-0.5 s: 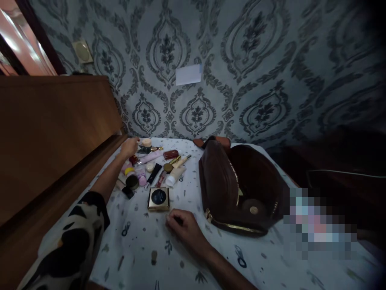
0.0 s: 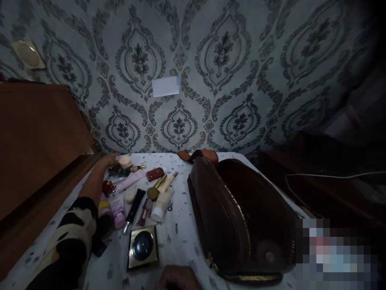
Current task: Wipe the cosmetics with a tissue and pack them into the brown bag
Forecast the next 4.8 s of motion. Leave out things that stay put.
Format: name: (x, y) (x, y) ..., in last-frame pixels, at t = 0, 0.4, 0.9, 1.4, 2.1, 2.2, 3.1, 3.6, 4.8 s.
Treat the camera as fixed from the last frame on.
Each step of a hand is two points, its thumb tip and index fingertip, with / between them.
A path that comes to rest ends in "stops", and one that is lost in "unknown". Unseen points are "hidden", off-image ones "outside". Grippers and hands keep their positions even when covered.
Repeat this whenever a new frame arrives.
round clear jar with pink lid: hidden hidden (132, 193) (185, 263) (170, 289) (170, 282) (185, 282) outside outside
white tissue: hidden hidden (123, 201) outside (155, 277) (156, 276) hidden hidden hidden

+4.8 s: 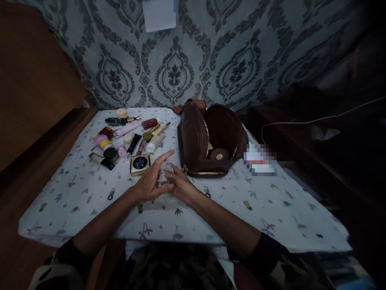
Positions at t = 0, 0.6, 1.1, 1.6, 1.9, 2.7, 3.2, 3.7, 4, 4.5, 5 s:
round clear jar with pink lid: (166, 174) (173, 169) (160, 181) (159, 174) (156, 173) (157, 173) (161, 169) (155, 174) (163, 164) (164, 169) (157, 182)
white tissue: hidden (168, 171) (163, 170) (155, 164) (142, 180) (152, 166) (154, 167) (139, 158) (144, 166) (144, 178) (145, 192)
left hand: (173, 189)/(172, 153) (170, 175)/(179, 161) (160, 162)/(170, 163) (155, 159)/(163, 155) (149, 151)/(150, 152) (152, 152)/(158, 156) (164, 163)/(166, 154) (146, 146)/(146, 152) (147, 157)/(144, 151) (156, 164)/(167, 151) (161, 167)/(169, 163)
right hand: (161, 173)/(162, 166) (172, 168)/(173, 166) (166, 176)/(160, 168) (165, 172)/(163, 166) (161, 179)/(157, 171) (162, 173)/(161, 171) (161, 175)/(163, 169) (161, 173)/(158, 172) (168, 165)/(167, 166) (165, 170)/(163, 168) (162, 181)/(157, 180)

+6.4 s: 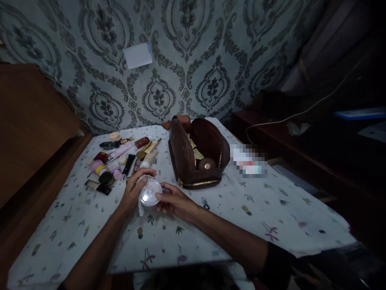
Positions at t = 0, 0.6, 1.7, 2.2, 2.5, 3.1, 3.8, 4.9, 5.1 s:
round clear jar with pink lid: (150, 193) (154, 187) (151, 184) (157, 182) (157, 183) (156, 183) (152, 181) (154, 187) (154, 188)
white tissue: (141, 206) (145, 184) (142, 181) (149, 180) (152, 185) (146, 182) (145, 183) (148, 187) (148, 187)
left hand: (147, 176)/(154, 173) (148, 177)/(151, 172) (155, 187)/(152, 171) (160, 185)/(156, 171) (166, 190)/(157, 166) (158, 184)/(156, 172) (161, 189)/(155, 168) (161, 191)/(162, 175) (158, 185)/(162, 176)
right hand: (155, 195)/(154, 190) (158, 186)/(155, 188) (161, 184)/(161, 188) (158, 188)/(160, 184) (162, 182)/(161, 186) (161, 182)/(162, 181) (161, 182)/(159, 186) stops

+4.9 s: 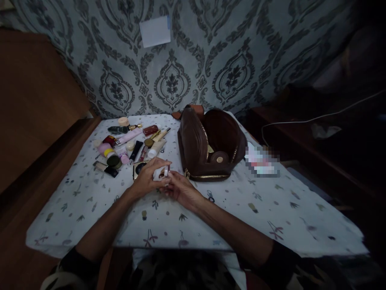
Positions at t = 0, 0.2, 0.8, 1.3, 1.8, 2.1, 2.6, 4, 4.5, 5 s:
round clear jar with pink lid: (162, 174) (163, 175) (173, 169) (172, 165) (176, 169) (213, 130) (210, 121) hidden hidden hidden
white tissue: (157, 173) (156, 173) (162, 175) (160, 182) (163, 186) (162, 180) (169, 185) (171, 189) stops
left hand: (170, 179)/(171, 163) (167, 173)/(171, 164) (172, 182)/(172, 156) (166, 180)/(174, 164) (166, 180)/(172, 165) (161, 177)/(169, 164) (166, 182)/(176, 174) (157, 186)/(178, 179) stops
right hand: (169, 173)/(165, 174) (168, 171)/(165, 174) (179, 161)/(170, 166) (176, 166)/(171, 165) (170, 183)/(170, 164) (202, 148)/(208, 116) (215, 131)/(205, 117) (195, 131)/(192, 126) unknown

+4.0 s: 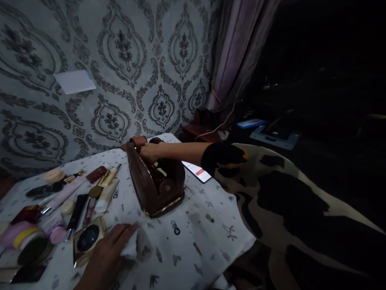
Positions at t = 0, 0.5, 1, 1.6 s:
white tissue: (131, 246) (129, 244) (130, 246) (122, 239)
left hand: (111, 253)/(136, 227) (109, 253)/(133, 226) (108, 253)/(134, 227) (108, 250)/(128, 219)

